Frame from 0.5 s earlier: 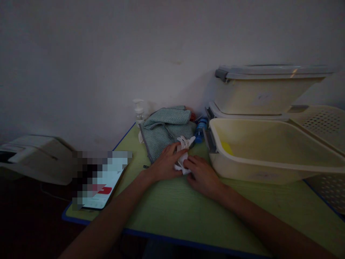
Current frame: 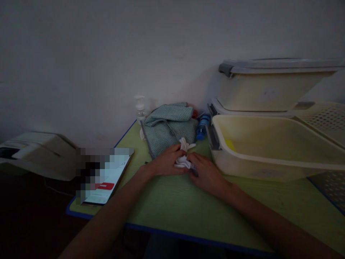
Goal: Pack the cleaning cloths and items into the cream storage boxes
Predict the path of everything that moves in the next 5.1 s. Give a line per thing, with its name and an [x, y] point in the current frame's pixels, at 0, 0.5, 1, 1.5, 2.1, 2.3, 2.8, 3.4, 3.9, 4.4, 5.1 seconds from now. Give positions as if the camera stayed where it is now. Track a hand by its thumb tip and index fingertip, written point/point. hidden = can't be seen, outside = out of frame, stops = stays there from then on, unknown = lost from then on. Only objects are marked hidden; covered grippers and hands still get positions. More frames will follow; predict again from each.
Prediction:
white cotton glove: [184, 153] [182, 186] [179, 181] [181, 178] [182, 166] [182, 168] [177, 143] [177, 168] [182, 171] [176, 166] [163, 181]
white cotton glove: [184, 163] [182, 209] [185, 212] [189, 208] [189, 208] [189, 208] [189, 208] [189, 208] [189, 208] [189, 208] [191, 200]
left hand: [186, 169]/[186, 159] [173, 191]/[176, 186] [174, 159]/[173, 160] [180, 155]/[183, 157] [176, 157]/[177, 160] [174, 152]/[174, 151] [167, 135]/[164, 135] [164, 144]/[163, 144] [184, 158]/[189, 157] [196, 174]/[200, 161] [197, 167]/[201, 172]
right hand: [192, 170]/[185, 163] [200, 194]/[198, 196] [204, 202]/[204, 200] [200, 178]/[198, 180] [198, 166]/[204, 166] [199, 166]/[202, 153] [201, 170]/[192, 152] [201, 169]/[192, 156] [199, 172]/[194, 167] [202, 174]/[199, 179] [207, 187]/[205, 186]

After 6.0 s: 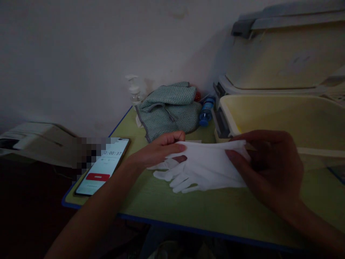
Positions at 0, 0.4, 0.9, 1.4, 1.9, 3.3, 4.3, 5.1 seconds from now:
white cotton glove: [208, 166] [211, 170] [194, 150] [183, 145] [174, 129] [181, 178] stops
left hand: [190, 149]/[177, 148] [196, 162]/[193, 162] [177, 132]/[173, 140] [171, 126]/[172, 133] [158, 115]/[161, 123] [172, 157]/[167, 162] [165, 155]/[166, 158] [167, 148]/[175, 147]
right hand: [229, 149]/[242, 139] [233, 149]/[252, 139] [226, 156]/[230, 158] [218, 151]/[224, 164] [212, 157]/[205, 151] [210, 175]/[204, 179] [212, 171]/[206, 175] [201, 170]/[189, 163]

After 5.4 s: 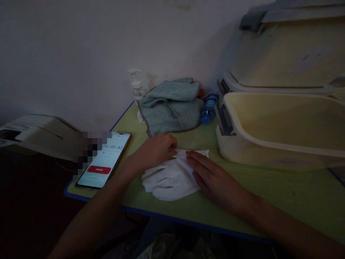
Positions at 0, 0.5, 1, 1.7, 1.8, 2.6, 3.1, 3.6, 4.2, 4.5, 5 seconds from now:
white cotton glove: [178, 174] [177, 173] [177, 173] [177, 173] [177, 173] [188, 171] stops
left hand: [172, 148]/[174, 150] [162, 152]/[162, 153] [163, 150]/[163, 152] [154, 151]/[156, 152] [154, 150]/[155, 152] [157, 179]/[163, 180] [155, 174]/[161, 176] [157, 178]/[164, 177] [156, 177]/[162, 177] [158, 180]/[163, 176] [157, 176]/[160, 177]
right hand: [198, 169]/[186, 159] [195, 172]/[185, 160] [194, 172]/[184, 159] [188, 179]/[184, 158] [188, 179]/[184, 158] [203, 172]/[187, 158] stops

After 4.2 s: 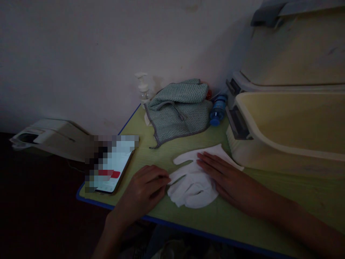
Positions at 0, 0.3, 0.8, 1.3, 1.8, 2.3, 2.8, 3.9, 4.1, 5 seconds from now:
left hand: [165, 182]/[171, 183] [167, 185]/[173, 182] [166, 182]/[169, 183] [166, 181]/[171, 180] [166, 179]/[168, 182] [165, 180]/[169, 183] [165, 183]/[168, 180] [165, 190]/[172, 192] [167, 197]/[175, 190] [164, 189]/[172, 191]

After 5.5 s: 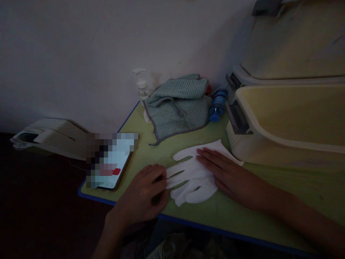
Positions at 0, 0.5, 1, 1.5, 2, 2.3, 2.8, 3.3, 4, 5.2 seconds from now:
left hand: [162, 188]/[165, 192] [176, 202]/[178, 200] [170, 193]/[175, 197] [171, 202]/[172, 201] [176, 215]/[190, 200] [176, 218]/[181, 209] [181, 211]/[190, 196] [210, 181]/[197, 153] [210, 182]/[196, 154] [194, 148]/[191, 143]
right hand: [216, 173]/[196, 158] [215, 173]/[196, 158] [216, 174]/[197, 158] [216, 173]/[197, 158] [216, 174]/[196, 158] [214, 174]/[196, 158] [216, 172]/[198, 155] [209, 168]/[197, 152] [203, 168]/[197, 149] [214, 156]/[201, 147]

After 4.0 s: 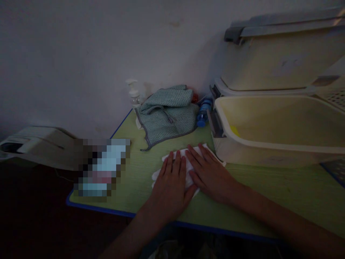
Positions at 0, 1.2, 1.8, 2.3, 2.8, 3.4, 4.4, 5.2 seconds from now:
white cotton glove: [188, 169] [185, 170] [184, 172] [183, 172] [183, 173] [182, 173] [190, 184] [191, 186]
left hand: [197, 183]/[185, 157] [182, 152]/[180, 147] [183, 154]/[184, 153] [170, 154]/[174, 155] [167, 157]/[173, 163] [161, 159]/[174, 165] [174, 178]/[181, 188] [188, 187]/[187, 181]
right hand: [191, 170]/[186, 153] [200, 158]/[189, 150] [201, 157]/[190, 147] [200, 159]/[196, 161] [199, 160]/[196, 161] [199, 164]/[193, 164] [198, 162]/[188, 158] [195, 163]/[182, 154]

